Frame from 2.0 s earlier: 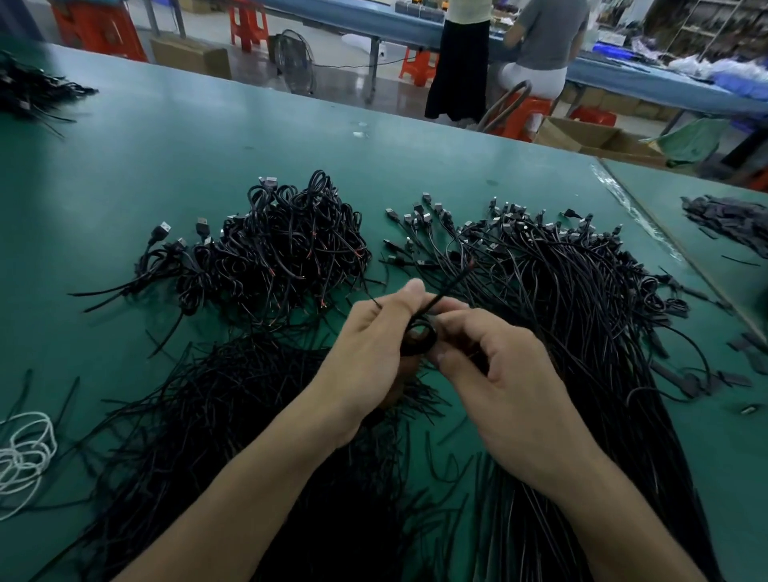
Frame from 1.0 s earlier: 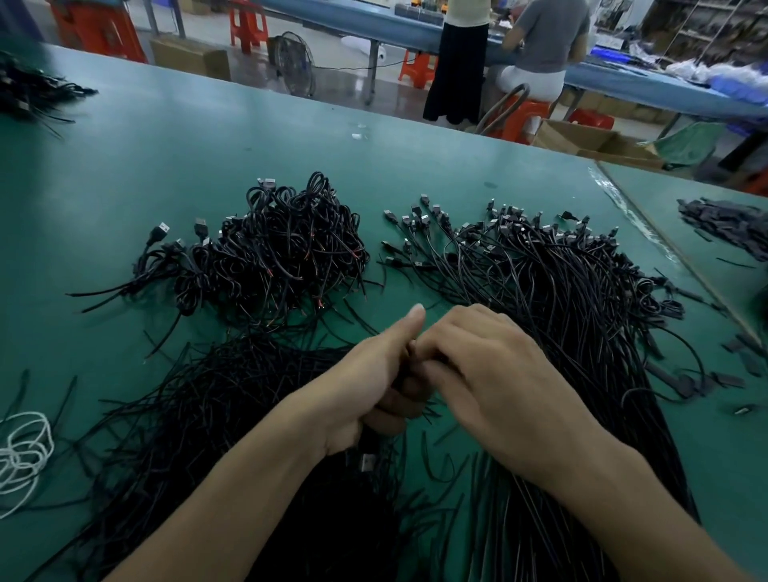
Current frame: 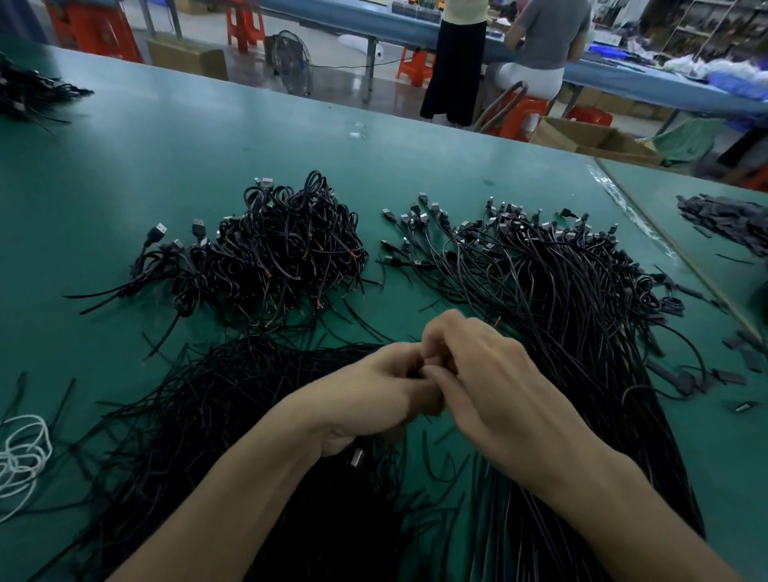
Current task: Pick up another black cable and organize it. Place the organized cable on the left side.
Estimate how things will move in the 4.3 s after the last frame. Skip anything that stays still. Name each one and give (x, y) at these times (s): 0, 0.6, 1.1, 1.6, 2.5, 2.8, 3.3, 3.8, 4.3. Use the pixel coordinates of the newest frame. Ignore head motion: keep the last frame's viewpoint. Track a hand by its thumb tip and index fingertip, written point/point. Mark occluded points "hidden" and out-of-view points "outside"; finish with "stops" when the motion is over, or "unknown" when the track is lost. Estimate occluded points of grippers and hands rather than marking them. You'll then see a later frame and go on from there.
black USB cable: (414, 374) (468, 302) (432, 342) (435, 323) (433, 330) (436, 332) (234, 223) hidden hidden
left hand: (441, 392)/(455, 405) (450, 323)/(456, 294) (424, 277)/(453, 318) (439, 335)/(435, 338) (436, 343)/(446, 342) (452, 344)/(439, 332) (258, 225)/(237, 216) (290, 255)/(300, 239) (367, 251)/(364, 272)
right hand: (428, 367)/(428, 363) (458, 322)/(488, 327) (436, 355)/(485, 349) (440, 331)/(486, 341) (444, 334)/(489, 353) (427, 347)/(475, 358) (476, 348)/(492, 330) (470, 294)/(455, 306) (518, 289)/(502, 318)

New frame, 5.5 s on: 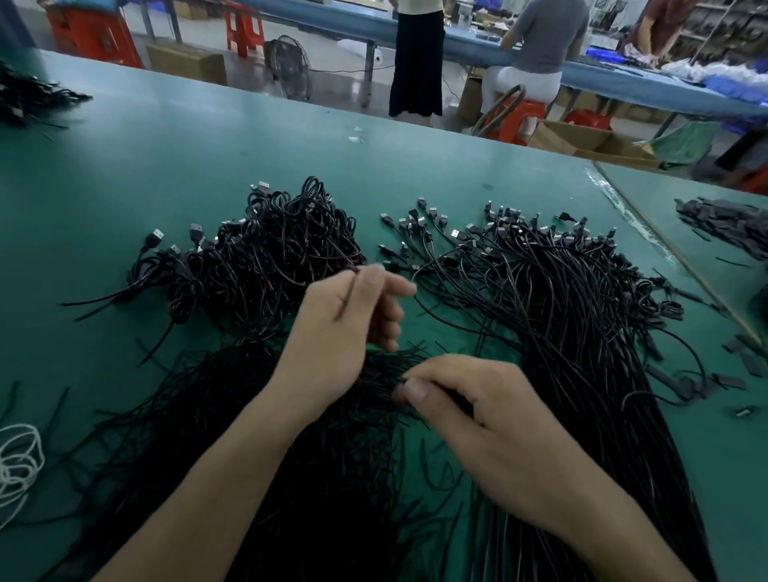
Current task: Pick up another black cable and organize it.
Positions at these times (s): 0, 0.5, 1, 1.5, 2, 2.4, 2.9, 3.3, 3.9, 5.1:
black USB cable: (384, 366) (425, 330) (426, 355) (378, 334) (427, 368) (414, 376) (360, 309) (355, 313) (406, 337) (396, 363)
left hand: (377, 270)/(412, 299) (412, 270)/(376, 333) (436, 306)/(439, 395) (396, 281)/(421, 292) (452, 319)/(397, 391) (428, 316)/(441, 362) (363, 267)/(360, 335) (345, 260)/(376, 336) (401, 282)/(447, 320) (420, 287)/(409, 378)
right hand: (407, 380)/(396, 405) (426, 332)/(414, 383) (429, 334)/(437, 342) (389, 393)/(390, 422) (435, 365)/(444, 364) (418, 341)/(432, 348) (436, 403)/(436, 388) (472, 391)/(448, 383) (418, 343)/(391, 332) (411, 369)/(401, 372)

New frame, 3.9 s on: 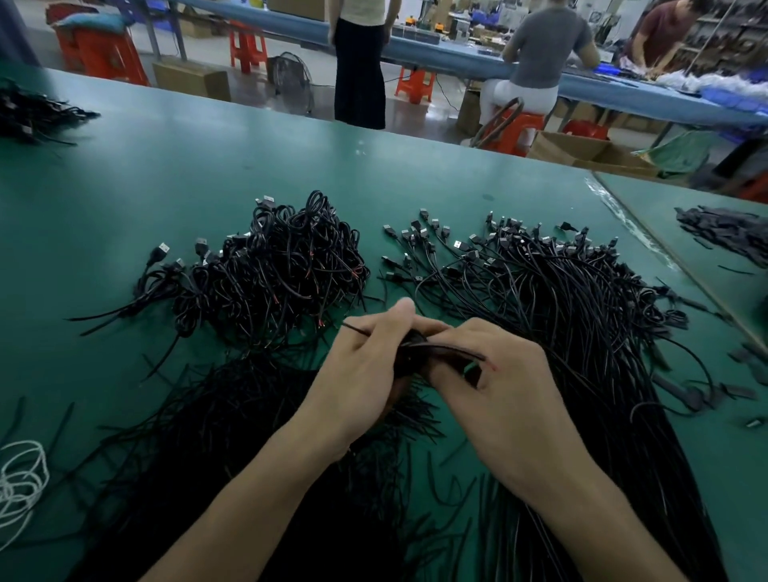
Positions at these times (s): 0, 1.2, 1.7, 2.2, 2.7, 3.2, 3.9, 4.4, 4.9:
black USB cable: (410, 353) (401, 379) (397, 389) (402, 407) (418, 374) (432, 342) (435, 339) (456, 351) (434, 353)
left hand: (405, 297)/(452, 335) (424, 302)/(414, 394) (405, 299)/(395, 397) (418, 313)/(409, 411) (442, 347)/(465, 353) (404, 329)/(438, 310) (416, 327)/(453, 347) (472, 358)/(478, 385) (461, 358)/(470, 339)
right hand: (423, 358)/(396, 348) (416, 385)/(406, 388) (416, 396)/(406, 402) (418, 402)/(402, 407) (449, 351)/(451, 354) (434, 355)/(468, 354) (435, 350)/(478, 355) (469, 332)/(510, 345) (433, 365)/(490, 378)

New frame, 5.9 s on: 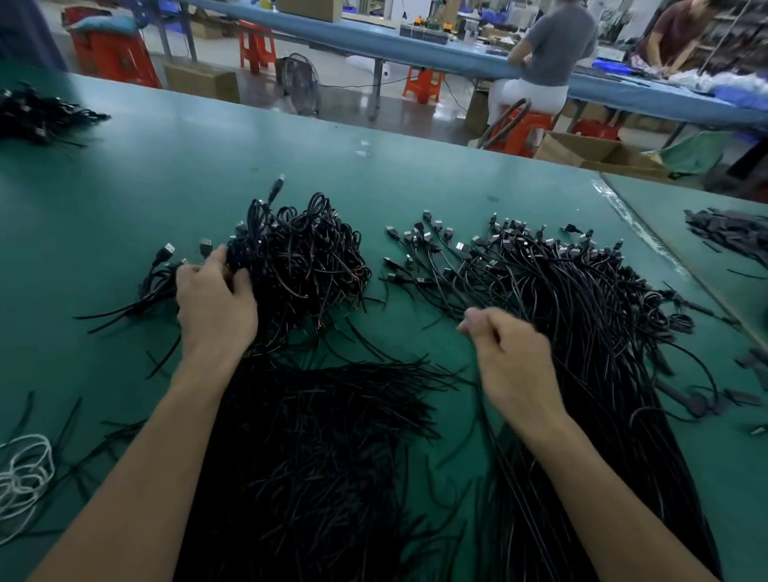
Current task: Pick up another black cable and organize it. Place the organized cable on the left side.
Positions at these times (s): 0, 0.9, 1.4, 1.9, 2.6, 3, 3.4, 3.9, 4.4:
black USB cable: (470, 330) (474, 284) (460, 317) (402, 356) (364, 349) (400, 339) (383, 370) (422, 400) (427, 398)
left hand: (244, 266)/(222, 247) (382, 274)/(345, 331) (422, 347)/(372, 418) (402, 316)/(426, 343) (368, 262)/(416, 297) (423, 319)/(453, 327) (408, 291)/(379, 356) (440, 340)/(441, 421) (438, 328)/(404, 408)
right hand: (469, 310)/(458, 335) (565, 269)/(535, 284) (539, 282)/(514, 293) (423, 384)/(421, 402) (449, 373)/(437, 413) (422, 383)/(431, 395) (441, 333)/(425, 359) (424, 392)/(425, 397) (429, 364)/(435, 371)

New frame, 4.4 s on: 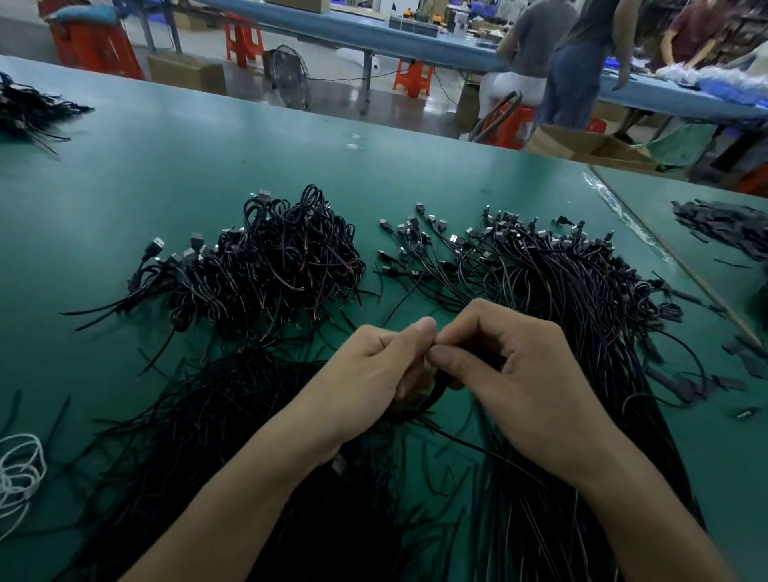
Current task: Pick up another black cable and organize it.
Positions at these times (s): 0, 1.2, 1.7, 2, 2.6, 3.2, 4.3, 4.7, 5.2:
black USB cable: (426, 386) (356, 328) (414, 368) (390, 336) (401, 378) (424, 396) (409, 381) (450, 314) (428, 346)
left hand: (435, 317)/(403, 396) (343, 274)/(374, 354) (427, 324)/(476, 328) (380, 272)/(440, 326) (425, 305)/(423, 388) (435, 448)/(445, 431) (428, 367)/(447, 364) (429, 333)/(429, 282) (425, 298)/(433, 314)
right hand: (427, 353)/(433, 359) (428, 389)/(436, 401) (426, 353)/(409, 354) (424, 370)/(424, 382) (413, 352)/(418, 355) (413, 395)/(409, 392) (441, 348)/(444, 350) (444, 325)/(469, 333) (438, 348)/(474, 347)

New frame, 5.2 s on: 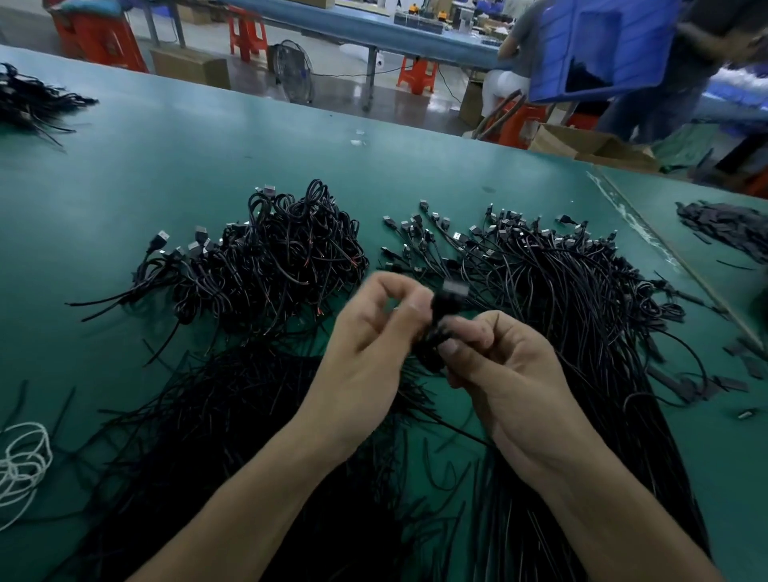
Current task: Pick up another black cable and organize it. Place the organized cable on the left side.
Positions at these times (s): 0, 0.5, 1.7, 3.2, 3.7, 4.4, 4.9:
black USB cable: hidden hidden hidden (468, 281) (467, 304) (432, 332) (401, 350)
left hand: (431, 294)/(438, 310) (431, 333)/(431, 306) (438, 347)/(432, 329) (392, 271)/(364, 301) (408, 278)/(411, 364) (429, 289)/(427, 388) (398, 276)/(443, 285)
right hand: (441, 344)/(477, 344) (444, 333)/(494, 345) (422, 355)/(468, 369) (553, 278)/(530, 304) (502, 308)/(496, 331) (465, 309)/(456, 326) (422, 385)/(424, 422)

